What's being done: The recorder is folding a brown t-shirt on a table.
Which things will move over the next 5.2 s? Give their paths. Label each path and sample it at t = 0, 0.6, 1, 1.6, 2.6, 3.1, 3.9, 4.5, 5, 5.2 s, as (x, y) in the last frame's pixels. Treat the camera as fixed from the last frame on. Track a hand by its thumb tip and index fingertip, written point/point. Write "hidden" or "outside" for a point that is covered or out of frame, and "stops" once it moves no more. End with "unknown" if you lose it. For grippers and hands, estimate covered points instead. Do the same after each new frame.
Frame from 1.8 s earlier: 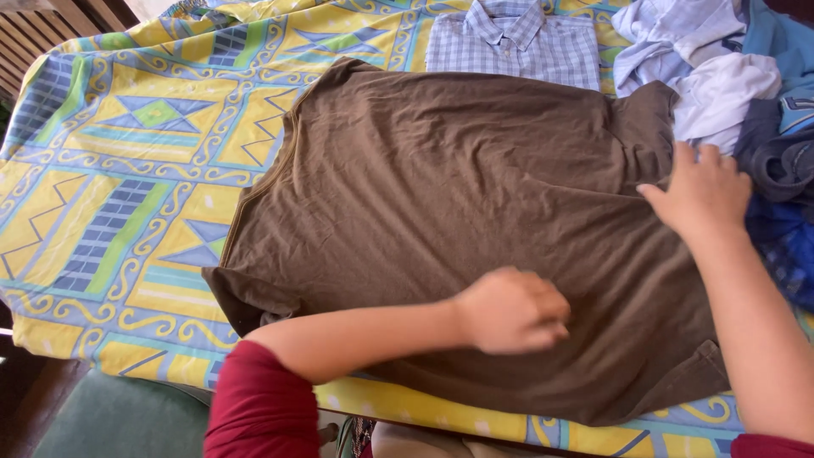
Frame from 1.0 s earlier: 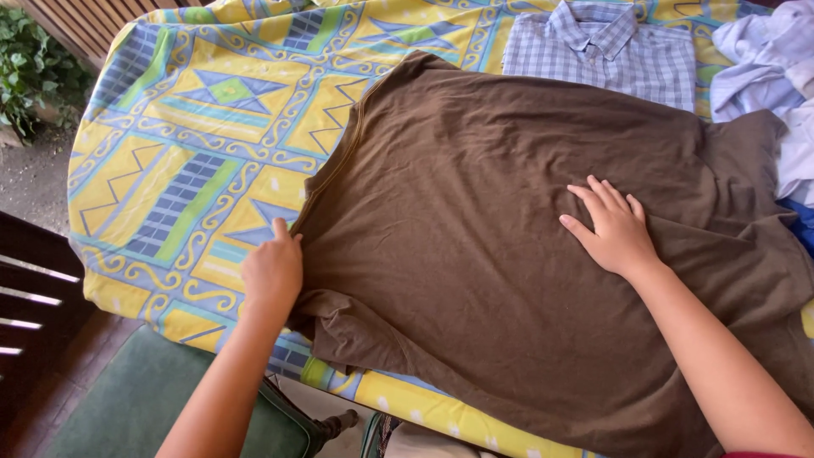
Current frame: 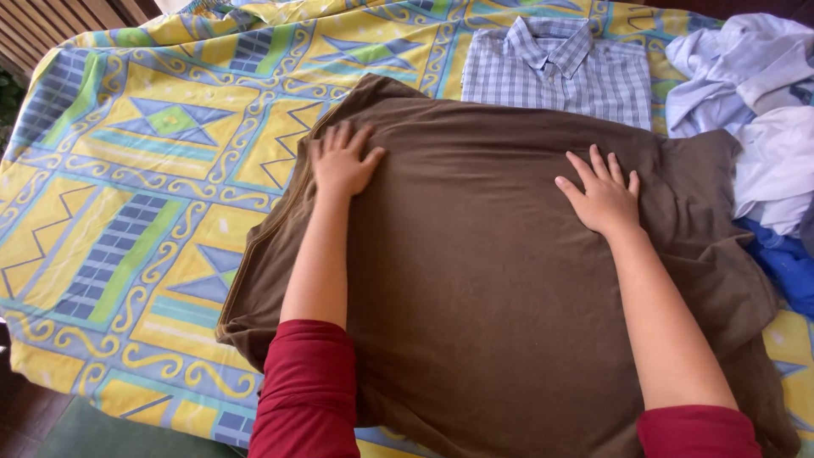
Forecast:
brown t-shirt: (496, 274) (485, 270) (477, 266) (475, 274) (480, 268) (476, 270) (487, 269) (510, 277) (497, 277) (500, 266)
left hand: (382, 149)/(371, 127) (345, 135)/(316, 122) (516, 213)/(513, 173) (505, 196)/(491, 157) (559, 279)/(551, 222) (536, 276)/(533, 227) (584, 418)/(598, 332) (445, 262)/(427, 213) (362, 182)/(352, 155) (368, 162)/(348, 136)
right hand: (561, 182)/(569, 158) (568, 173)/(574, 152) (546, 231)/(542, 203) (557, 268)/(553, 226) (715, 274)/(739, 247) (732, 318)/(753, 284) (711, 353)/(731, 305) (674, 263)/(690, 227) (624, 203)/(630, 175) (625, 187)/(637, 165)

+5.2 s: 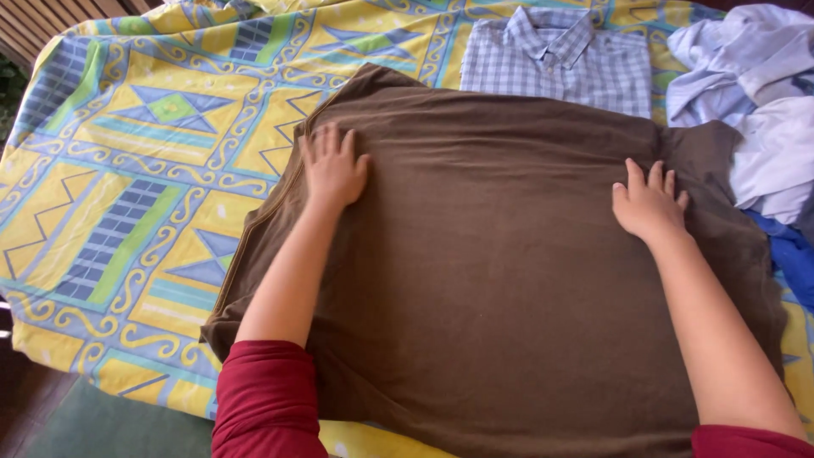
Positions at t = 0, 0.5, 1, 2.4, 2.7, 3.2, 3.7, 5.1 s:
brown t-shirt: (496, 261) (486, 264) (485, 257) (491, 288) (488, 298) (508, 301) (513, 309) (490, 301)
left hand: (367, 155)/(348, 129) (359, 143)/(339, 123) (419, 109)/(422, 76) (416, 148)/(410, 143) (439, 169)/(456, 155) (418, 213)/(425, 186) (391, 234)/(398, 218) (444, 167)/(442, 146)
right hand: (621, 185)/(634, 163) (538, 163)/(532, 156) (567, 131)/(577, 107) (584, 193)/(579, 186) (642, 183)/(647, 193) (631, 237)/(701, 235) (582, 222)/(590, 197) (714, 187)/(710, 167)

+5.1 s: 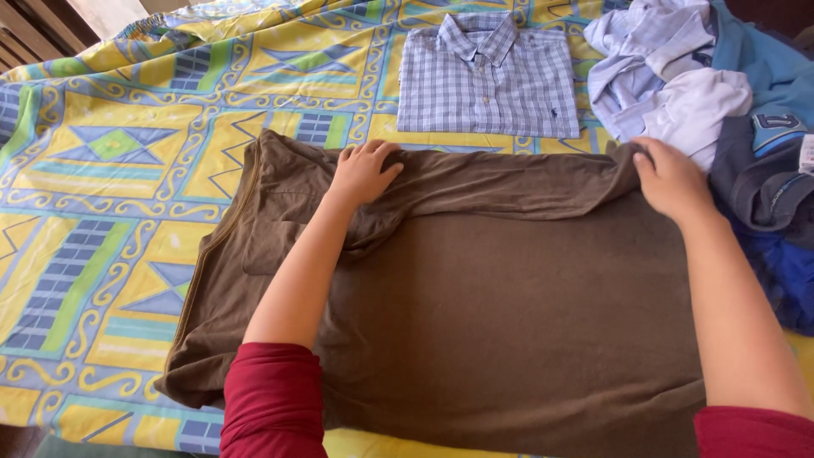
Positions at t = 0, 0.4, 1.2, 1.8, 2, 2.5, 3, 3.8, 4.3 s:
brown t-shirt: (458, 290) (446, 284) (438, 286) (441, 284) (441, 283) (445, 283) (454, 286) stops
white garment: (693, 112) (716, 109) (694, 125) stops
dark gray garment: (767, 188) (767, 188) (760, 140) (787, 169) (772, 192) stops
left hand: (399, 167)/(395, 148) (390, 171)/(380, 151) (383, 148)/(376, 148) (376, 151)/(373, 149) (376, 151)/(373, 148) (376, 145)/(373, 143) (420, 178)/(406, 178) (377, 175)/(386, 166) (373, 213)/(389, 207)
right hand: (642, 159)/(638, 142) (703, 139)/(714, 146) (700, 182)/(713, 174) (698, 168)/(705, 171) (646, 176)/(633, 151) (629, 164)/(627, 155) (594, 189)/(607, 182) (692, 187)/(692, 178) (676, 237)/(662, 224)

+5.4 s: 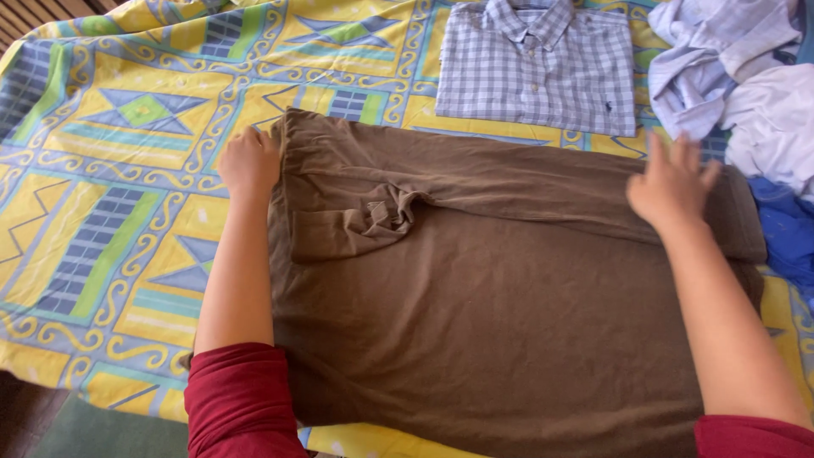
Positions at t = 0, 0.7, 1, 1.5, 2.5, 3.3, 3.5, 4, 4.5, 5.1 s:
brown t-shirt: (490, 280) (499, 270) (501, 263) (501, 268) (492, 273) (488, 268) (488, 271) (487, 278) stops
left hand: (266, 131)/(258, 148) (302, 132)/(295, 149) (320, 120)/(308, 105) (307, 108)/(286, 94) (333, 119)/(299, 92) (313, 108)/(285, 72) (319, 109)/(290, 85) (437, 174)/(419, 130) (432, 181)/(416, 129) (430, 181)/(418, 145)
right hand: (637, 176)/(654, 134) (486, 152)/(495, 132) (487, 151)/(495, 132) (490, 153)/(494, 132) (545, 163)/(550, 156) (566, 151)/(570, 145) (570, 139)/(574, 140) (689, 186)/(695, 175) (716, 160)/(717, 154) (704, 192)/(695, 174)

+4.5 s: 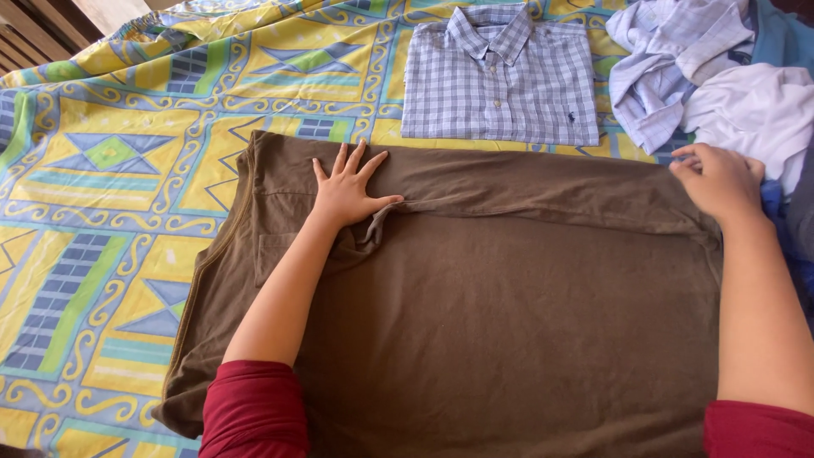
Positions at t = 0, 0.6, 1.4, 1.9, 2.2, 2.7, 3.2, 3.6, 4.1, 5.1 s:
left hand: (402, 203)/(384, 152) (400, 203)/(386, 168) (406, 168)/(415, 154) (300, 164)/(277, 146) (387, 172)/(357, 142) (328, 149)/(288, 135) (483, 191)/(476, 156) (464, 190)/(444, 153) (381, 201)/(379, 179) (264, 303)/(300, 298)
right hand: (676, 166)/(677, 160) (666, 199)/(656, 181) (603, 175)/(609, 151) (628, 177)/(657, 162) (540, 166)/(556, 139) (563, 161)/(588, 148) (509, 193)/(523, 160) (639, 178)/(661, 156) (476, 208)/(469, 168) (406, 272)/(372, 267)

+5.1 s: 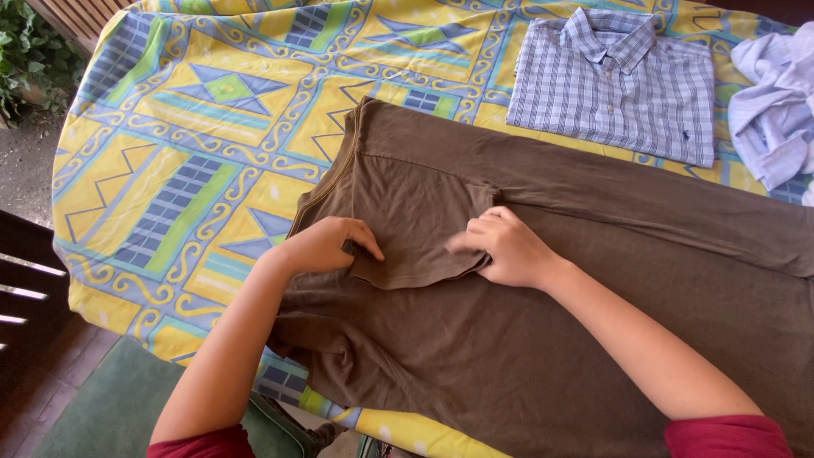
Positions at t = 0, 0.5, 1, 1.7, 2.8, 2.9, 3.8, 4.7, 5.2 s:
brown t-shirt: (547, 286) (548, 285) (545, 276) (545, 279) (544, 275) (544, 278) (534, 295) (516, 286) (516, 288)
left hand: (346, 262)/(380, 264) (375, 133)/(375, 130) (372, 117)/(368, 120) (382, 121)/(375, 119) (396, 129)/(385, 107) (390, 129)/(385, 104) (552, 170)/(575, 162) (621, 225)/(628, 191) (612, 211)/(618, 204)
right hand: (486, 259)/(455, 248) (479, 156)/(487, 140) (483, 148)/(487, 114) (495, 143)/(495, 126) (441, 164)/(454, 134) (445, 168)/(456, 135) (644, 173)/(635, 153) (757, 212)/(784, 188) (790, 261)/(784, 240)

